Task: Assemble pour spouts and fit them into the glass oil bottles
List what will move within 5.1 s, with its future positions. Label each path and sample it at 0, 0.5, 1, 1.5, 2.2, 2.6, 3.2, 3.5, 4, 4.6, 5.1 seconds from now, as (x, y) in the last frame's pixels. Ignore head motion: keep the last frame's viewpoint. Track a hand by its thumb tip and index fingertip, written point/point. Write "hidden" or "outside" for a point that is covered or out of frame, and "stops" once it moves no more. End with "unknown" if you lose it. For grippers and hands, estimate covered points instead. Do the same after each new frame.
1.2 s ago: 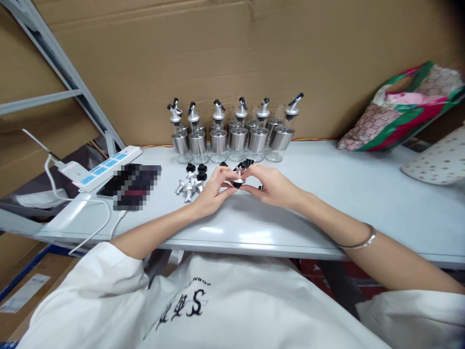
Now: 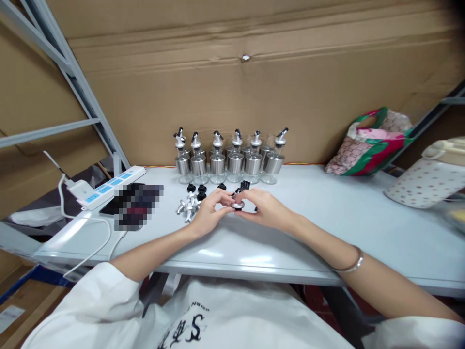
assembled silver pour spout with black lever: (238, 202) (239, 200) (239, 197) (252, 184) (300, 140) (324, 119) (265, 164) (250, 168) (250, 164) (250, 177) (249, 177)
glass oil bottle with steel sleeve: (266, 158) (266, 158) (266, 158) (266, 158) (266, 158) (293, 140) (249, 203) (240, 217) (239, 223) (240, 228) (239, 228)
left hand: (233, 208)/(232, 206) (232, 208)/(231, 202) (233, 207)/(234, 203) (237, 222)/(243, 223) (238, 228)/(247, 229) (238, 223)/(245, 220) (250, 241)/(250, 204) (251, 251)/(252, 229) (248, 248)/(249, 232) (249, 253)/(249, 234) (249, 255)/(248, 235)
right hand: (235, 211)/(235, 206) (237, 210)/(228, 191) (239, 206)/(230, 190) (247, 190)/(245, 188) (269, 140)/(273, 139) (304, 116)/(307, 122) (248, 164)/(252, 169) (229, 182)/(235, 182) (239, 179)/(233, 165) (232, 189)/(237, 190) (234, 192)/(236, 180)

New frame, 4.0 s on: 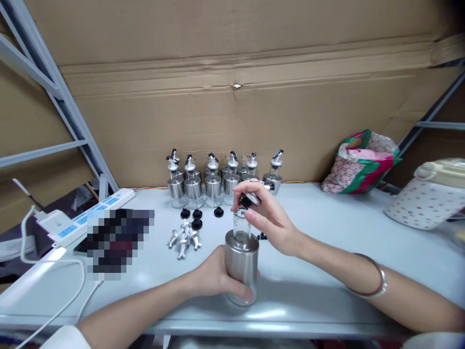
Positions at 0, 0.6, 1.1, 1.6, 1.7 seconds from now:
assembled silver pour spout with black lever: (252, 197) (253, 211) (252, 211) (247, 210) (247, 211)
right hand: (240, 215)/(233, 197) (233, 225)/(240, 227) (235, 229)/(238, 216) (230, 262)/(240, 213) (230, 259)/(239, 212)

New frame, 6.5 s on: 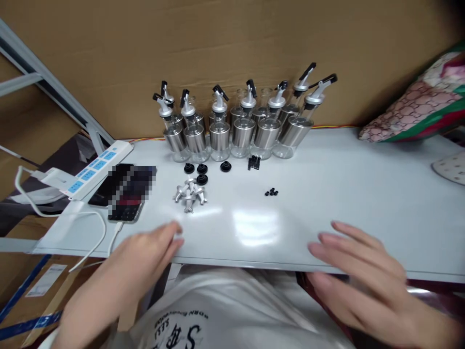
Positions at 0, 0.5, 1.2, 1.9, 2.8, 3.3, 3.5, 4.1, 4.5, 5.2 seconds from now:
silver spout body: hidden hidden (243, 187) (248, 192) (250, 194) (249, 190) (249, 190) (248, 195) stops
small black nozzle tip: hidden hidden hidden (267, 193) (261, 173) (260, 181) (258, 181) (254, 189) (256, 188) (258, 189)
left hand: (178, 240)/(175, 240) (198, 193)/(197, 195) (251, 193)/(232, 190) (257, 210)/(257, 201) (258, 213)/(257, 206) (256, 206)/(255, 200) (256, 208)/(255, 201) (251, 210)/(254, 207) stops
right hand: (307, 267)/(308, 276) (257, 176)/(244, 175) (251, 186)/(253, 183) (269, 194)/(266, 193) (266, 173)/(256, 177) (262, 183)/(261, 183) (259, 186)/(256, 183) (252, 191)/(256, 192) (260, 191)/(247, 184) (258, 196)/(245, 192)

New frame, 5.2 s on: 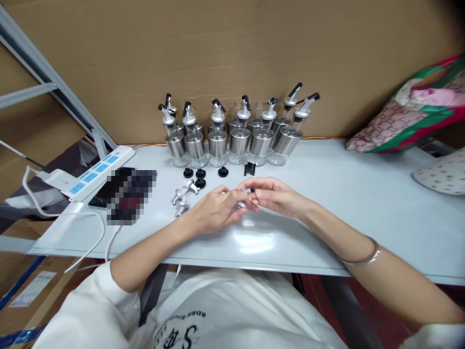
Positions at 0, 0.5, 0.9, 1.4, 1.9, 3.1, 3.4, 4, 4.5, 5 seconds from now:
silver spout body: (244, 197) (242, 192) (243, 185) (242, 183) (245, 180) (251, 184) (250, 183) (245, 184) (245, 183) (242, 191)
round black stopper: (188, 173) (188, 173) (188, 173) (187, 172) (188, 158) (244, 191) (242, 187) (237, 185) (238, 183) (237, 194)
left hand: (243, 210)/(248, 204) (207, 163)/(206, 159) (185, 166)/(184, 168) (185, 166)/(184, 169) (185, 158)/(186, 160) (237, 197)/(237, 195) (234, 192)/(240, 188) (225, 184)/(234, 183) (229, 185)/(230, 170) (239, 195)/(240, 181)
right hand: (252, 196)/(241, 193) (253, 193)/(249, 190) (253, 190)/(252, 185) (248, 186)/(246, 181) (249, 182)/(247, 176) (252, 182)/(256, 179) (253, 183)/(260, 179) (249, 186)/(255, 184) (250, 183)/(254, 181) (245, 191)/(246, 187)

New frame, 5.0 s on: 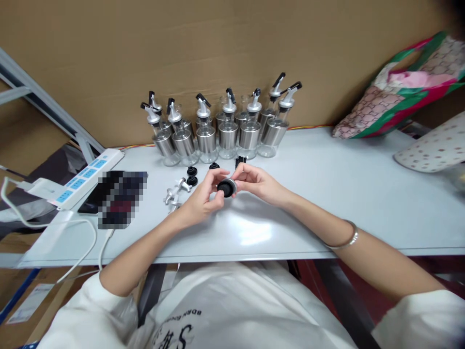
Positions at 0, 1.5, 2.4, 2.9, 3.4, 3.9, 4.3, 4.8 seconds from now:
silver spout body: (231, 185) (231, 179) (230, 178) (231, 177) (226, 183) (226, 184) (226, 186) (229, 197)
round black stopper: (226, 189) (228, 184) (227, 182) (227, 179) (225, 186) (225, 189) (225, 189) (227, 194)
left hand: (228, 190)/(229, 176) (227, 190)/(229, 181) (226, 186)/(228, 180) (226, 179)/(226, 180) (233, 190)/(220, 187) (227, 193)/(222, 187) (232, 195)/(221, 189) (230, 201)/(222, 193)
right hand: (234, 185)/(236, 182) (234, 181)/(238, 177) (234, 180)/(238, 177) (231, 178)/(232, 178) (226, 192)/(225, 182) (227, 193)/(227, 182) (226, 199)/(233, 187) (231, 202)/(235, 191)

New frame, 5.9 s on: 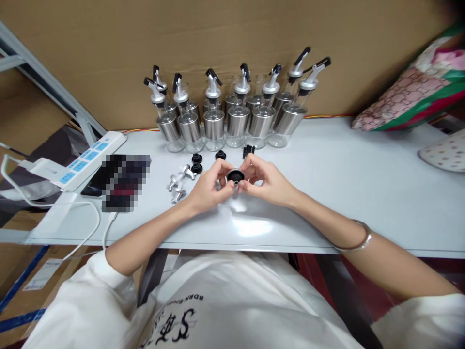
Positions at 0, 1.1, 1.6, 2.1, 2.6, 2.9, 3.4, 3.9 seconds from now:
silver spout body: (236, 182) (239, 173) (243, 172) (239, 169) (233, 163) (233, 165) (231, 169) (229, 171)
small black nozzle tip: hidden (245, 161) (240, 158) (237, 155) (234, 153) (233, 156) (233, 158) (230, 162)
round black stopper: (235, 175) (230, 180) (237, 182) (236, 179) (229, 173) (228, 175) (225, 176) (225, 178)
black spout lever: (244, 152) (244, 152) (244, 152) (244, 152) (244, 152) (243, 157) (244, 166) (243, 157)
left hand: (234, 184)/(233, 176) (228, 182)/(242, 177) (241, 190)/(250, 175) (237, 185)/(243, 177) (227, 175)/(235, 171) (228, 177)/(235, 173) (229, 179)/(234, 157) (229, 181)/(227, 145)
right hand: (238, 186)/(244, 177) (255, 167)/(249, 163) (252, 167)/(239, 161) (245, 165)/(247, 162) (241, 175)/(242, 167) (242, 174)/(243, 165) (245, 172)/(248, 174) (249, 162)/(249, 165)

